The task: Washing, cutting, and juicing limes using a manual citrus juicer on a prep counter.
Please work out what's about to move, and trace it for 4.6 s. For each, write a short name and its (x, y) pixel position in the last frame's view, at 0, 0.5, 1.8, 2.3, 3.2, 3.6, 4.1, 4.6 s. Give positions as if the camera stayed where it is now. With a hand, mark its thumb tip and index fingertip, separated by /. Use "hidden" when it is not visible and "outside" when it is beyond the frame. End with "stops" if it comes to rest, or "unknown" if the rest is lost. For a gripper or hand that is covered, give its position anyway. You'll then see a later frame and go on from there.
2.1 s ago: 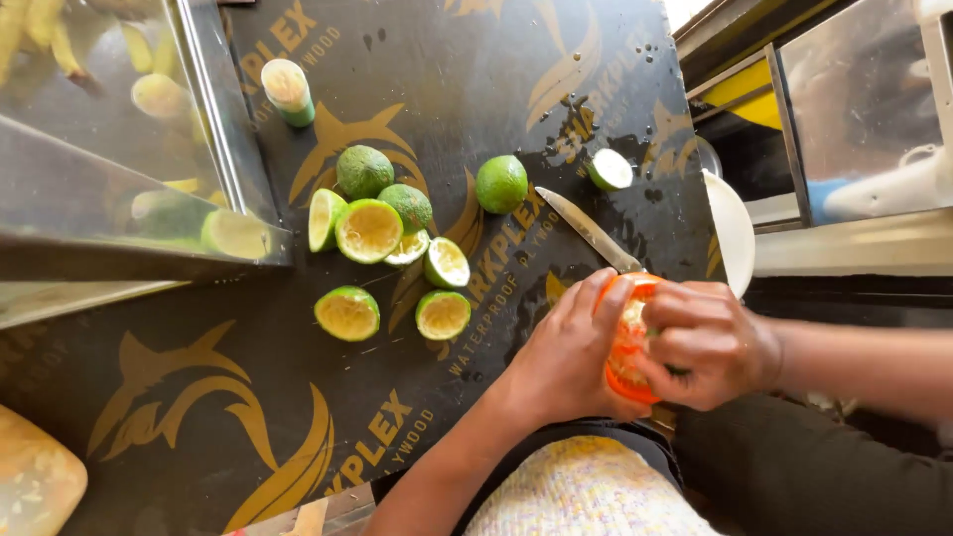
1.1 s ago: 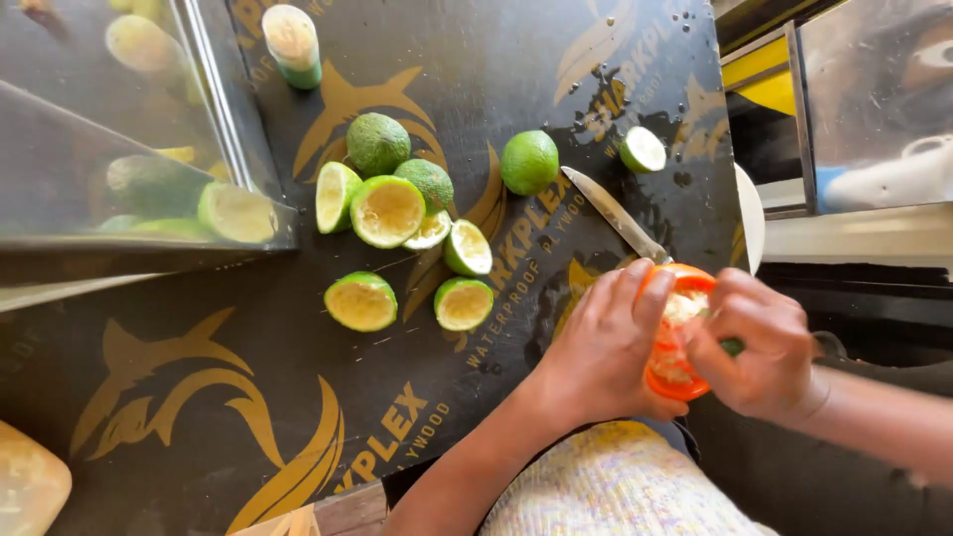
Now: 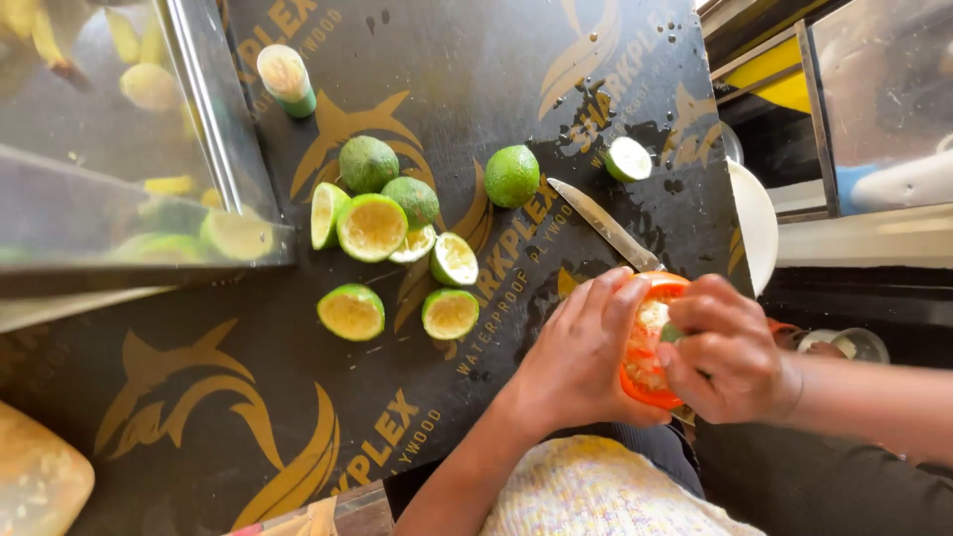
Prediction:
orange citrus juicer: (655, 338) (646, 335) (639, 331) (650, 334) (639, 323) (651, 324) (642, 342) (648, 333)
left hand: (661, 419)/(643, 282) (654, 413)/(638, 280) (668, 394)/(654, 279) (661, 407)/(650, 276) (661, 404)/(652, 266) (656, 400)/(656, 271) (660, 412)/(654, 276) (660, 409)/(655, 271)
right hand: (666, 345)/(694, 360) (678, 409)/(707, 384) (720, 401)/(719, 384) (666, 362)/(693, 362) (676, 397)/(702, 385) (665, 295)/(695, 320) (671, 382)/(689, 369) (662, 389)/(688, 378)

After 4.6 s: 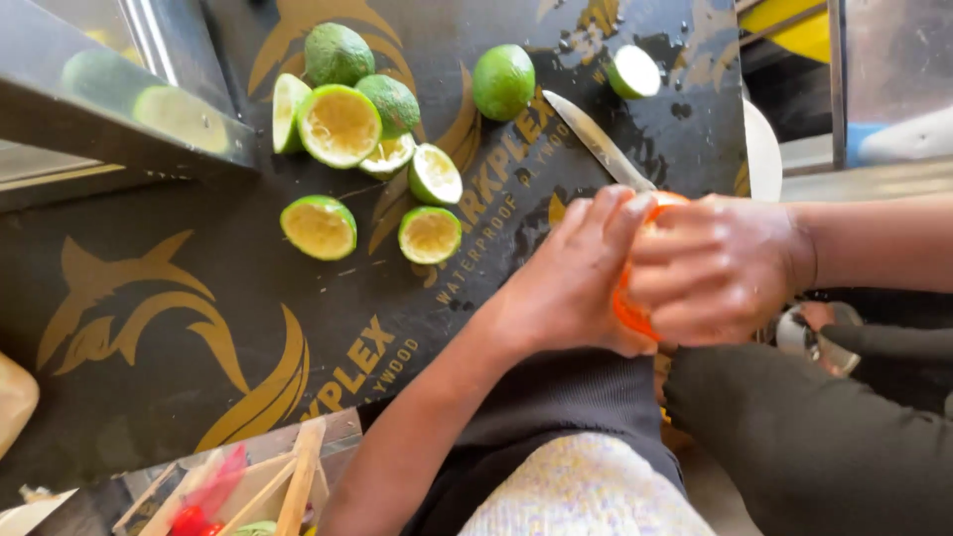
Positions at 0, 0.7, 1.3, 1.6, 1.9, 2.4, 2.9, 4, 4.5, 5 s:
orange citrus juicer: (640, 271) (648, 266) (672, 270) (689, 280) (692, 277) (692, 277) (692, 277) (655, 268) (668, 257) (657, 252)
green lime half: hidden hidden (805, 266) (876, 399) (882, 383) (820, 425) (796, 443) hidden (720, 263) hidden
left hand: (646, 351)/(654, 199) (641, 344)/(664, 208) (650, 353)/(658, 206) (679, 377)/(675, 182) (636, 361)/(559, 244) (652, 425)/(632, 396) (722, 463)/(706, 436) (672, 335)/(659, 204) (682, 321)/(654, 204) (691, 317)/(643, 205)
right hand: (653, 322)/(682, 313) (652, 328)/(686, 322) (838, 218)/(826, 227) (917, 366)/(887, 367) (936, 355)/(890, 358) (846, 384)/(822, 394) (815, 404)/(794, 412) (674, 287)/(702, 292) (679, 238)/(702, 261) (675, 293)/(687, 294)

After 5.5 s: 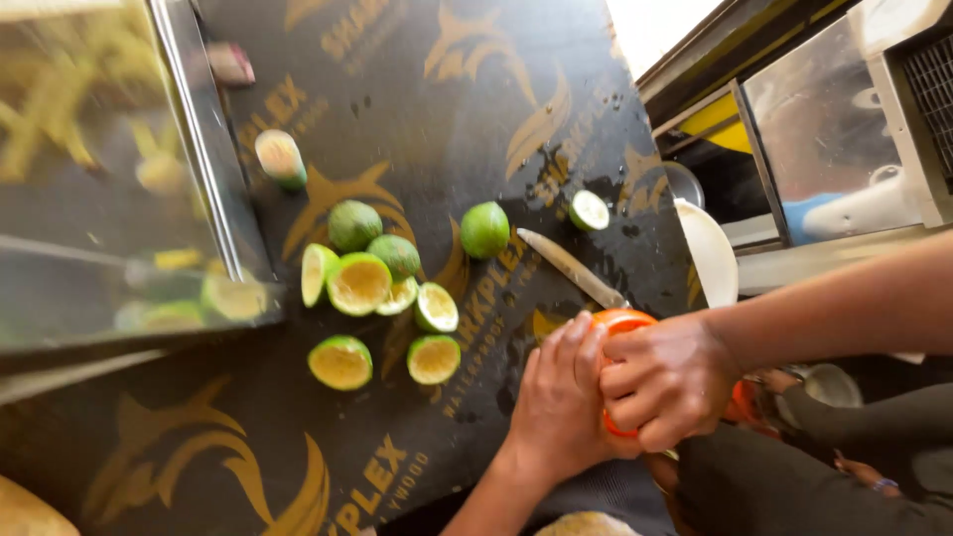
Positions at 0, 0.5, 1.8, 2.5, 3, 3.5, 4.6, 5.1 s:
orange citrus juicer: (619, 369) (623, 373) (653, 391) (623, 388) (615, 382) (617, 374) (648, 381) (651, 381)
green lime half: hidden hidden (698, 324) hidden hidden hidden hidden (411, 176)
left hand: (649, 430)/(597, 329) (652, 438)/(603, 329) (652, 460)/(617, 336) (648, 451)/(614, 330) (641, 447)/(609, 329) (645, 437)/(604, 318) (653, 452)/(616, 323) (656, 453)/(618, 328)
right hand: (651, 441)/(655, 426) (627, 439)/(653, 418) (730, 309)/(741, 329) (658, 441)/(656, 434) (658, 457)/(669, 435) (629, 433)/(649, 421) (406, 192)/(419, 183) (573, 237)/(610, 188)

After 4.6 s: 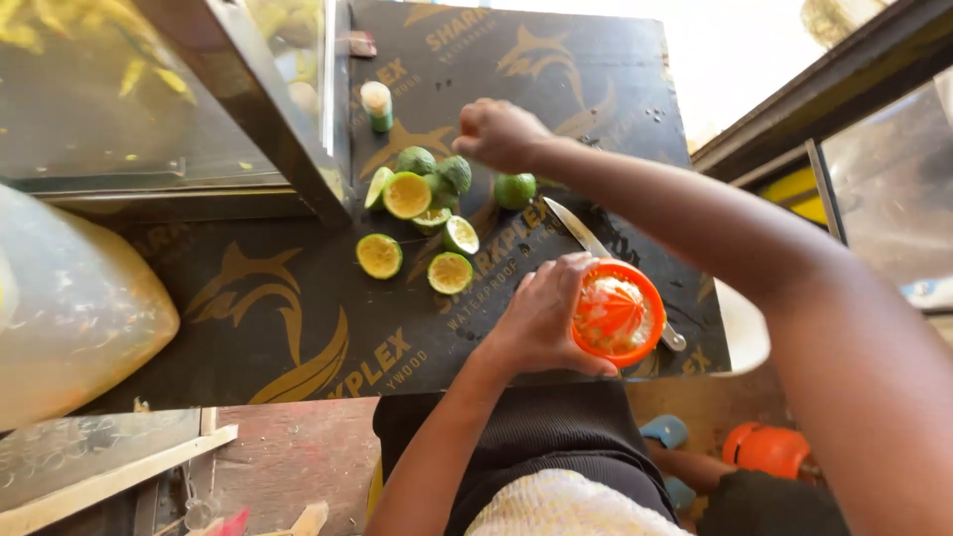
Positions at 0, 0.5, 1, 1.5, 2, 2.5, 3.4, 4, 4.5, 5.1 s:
green lime half: (607, 196) (607, 196) (664, 225) (699, 296) (657, 306) (652, 291) (647, 297) (642, 317) (640, 312) (641, 308)
right hand: (457, 148)/(470, 146) (588, 213)/(634, 187) (642, 251)/(665, 192) (672, 327)/(683, 257) (662, 340)/(642, 277) (645, 253)/(623, 270) (630, 295)/(627, 291) (628, 325)/(628, 308) (614, 311)/(626, 306) (592, 307)/(610, 313)

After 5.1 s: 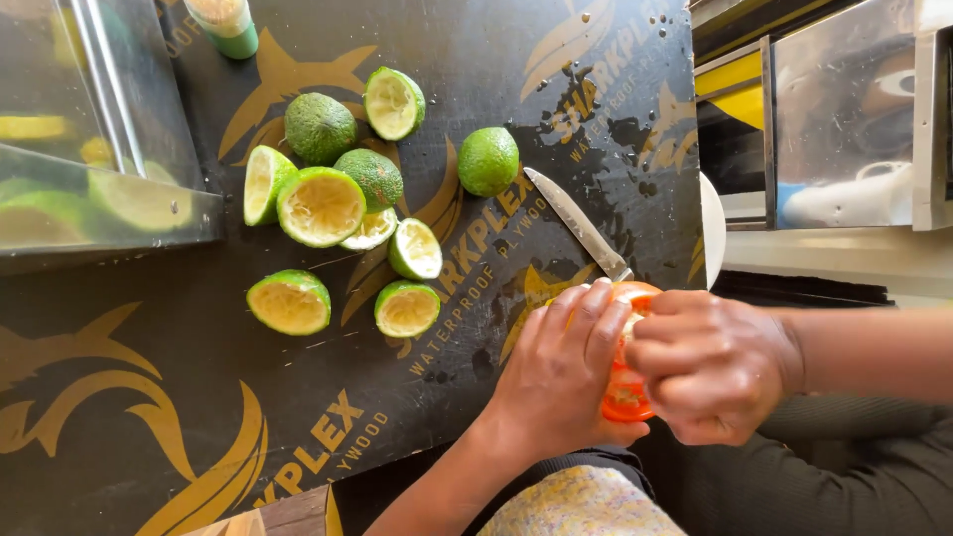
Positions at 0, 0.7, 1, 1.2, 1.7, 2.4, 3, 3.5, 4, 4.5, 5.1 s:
green lime half: (704, 375) (702, 364) (696, 361) (692, 359) (682, 353) (682, 374) (693, 365) (702, 358) (692, 380) (729, 343) hidden
right hand: (667, 414)/(672, 396) (672, 336)/(685, 345) (647, 384)/(654, 373) (643, 392)/(659, 384) (676, 354)/(698, 330) (641, 352)/(667, 360) (652, 407)/(674, 399) (667, 337)/(691, 348) (659, 398)/(664, 372) (734, 304)/(707, 307) (666, 396)/(685, 396)

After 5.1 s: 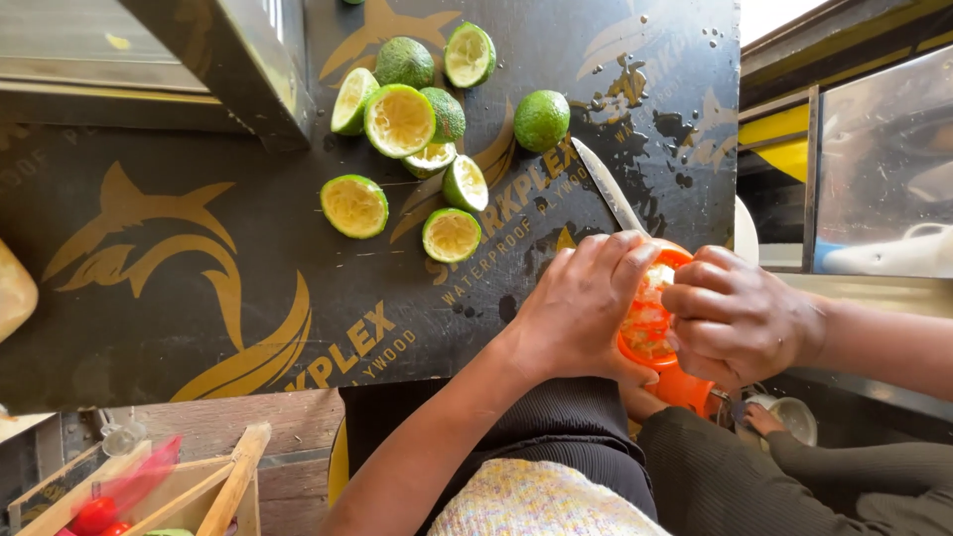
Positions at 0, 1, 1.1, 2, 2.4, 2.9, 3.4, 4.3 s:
green lime half: hidden (695, 318) (691, 317) (703, 313) (685, 295) hidden hidden (721, 308)
left hand: (653, 383)/(651, 248) (655, 380)/(657, 256) (653, 383)/(656, 257) (649, 380)/(656, 246) (649, 378)/(650, 244) (661, 379)/(654, 256) (670, 349)/(663, 252) (654, 373)/(664, 257)
right hand: (672, 331)/(691, 336) (702, 290)/(710, 304) (684, 285)/(690, 302) (704, 335)/(732, 292) (659, 309)/(701, 317) (690, 346)/(714, 345) (660, 310)/(702, 328) (696, 290)/(710, 311)

